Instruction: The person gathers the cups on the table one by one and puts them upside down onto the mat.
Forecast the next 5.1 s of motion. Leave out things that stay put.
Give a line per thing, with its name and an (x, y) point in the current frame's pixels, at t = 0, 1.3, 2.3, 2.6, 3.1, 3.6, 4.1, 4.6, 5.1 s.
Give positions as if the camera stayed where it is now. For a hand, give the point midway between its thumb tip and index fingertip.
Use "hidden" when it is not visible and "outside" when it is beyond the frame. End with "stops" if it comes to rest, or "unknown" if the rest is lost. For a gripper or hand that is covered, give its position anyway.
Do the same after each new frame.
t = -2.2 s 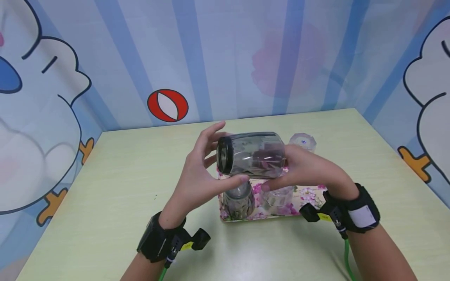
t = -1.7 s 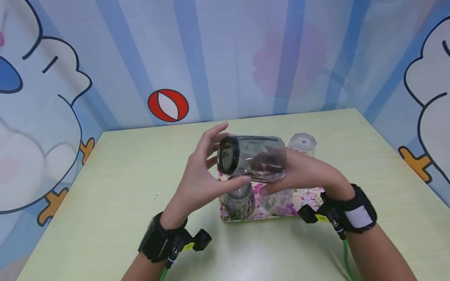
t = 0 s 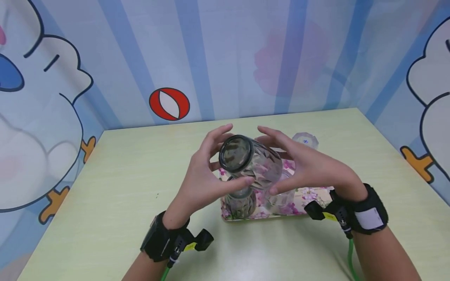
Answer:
smoky gray glass cup: (251, 162) (252, 165) (252, 155) (252, 154) (249, 154) (248, 157) (251, 157) (251, 158) (266, 156)
left hand: (240, 151) (245, 156) (242, 153) (240, 155) (239, 153) (239, 152) (241, 152) (241, 155) (255, 154)
right hand: (260, 158) (254, 162) (255, 152) (256, 152) (255, 152) (257, 147) (256, 147) (257, 147) (270, 146)

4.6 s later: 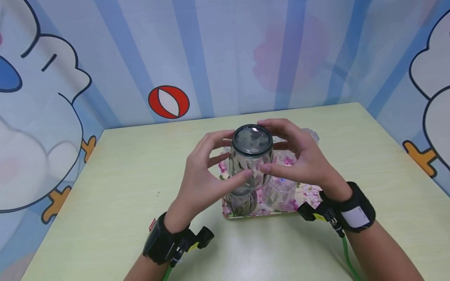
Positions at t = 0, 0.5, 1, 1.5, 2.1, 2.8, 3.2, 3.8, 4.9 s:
smoky gray glass cup: (252, 155) (267, 154) (292, 153) (312, 155) (322, 160) (325, 170) (324, 174) (322, 178) (321, 179)
left hand: (241, 152) (255, 152) (280, 149) (299, 151) (310, 155) (315, 164) (315, 167) (312, 171) (309, 175)
right hand: (257, 145) (271, 144) (295, 143) (313, 147) (321, 152) (324, 161) (322, 164) (319, 169) (318, 173)

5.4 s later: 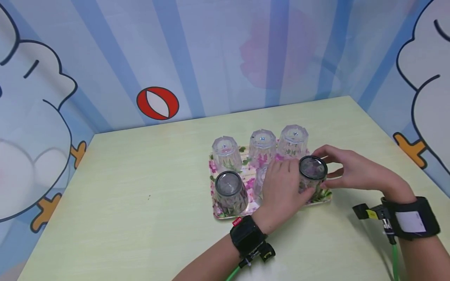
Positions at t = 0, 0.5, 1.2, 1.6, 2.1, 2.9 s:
left hand: (299, 173) (299, 174) (299, 174) (299, 174) (300, 174) (311, 166)
right hand: (309, 170) (309, 170) (309, 171) (309, 171) (308, 170) (308, 155)

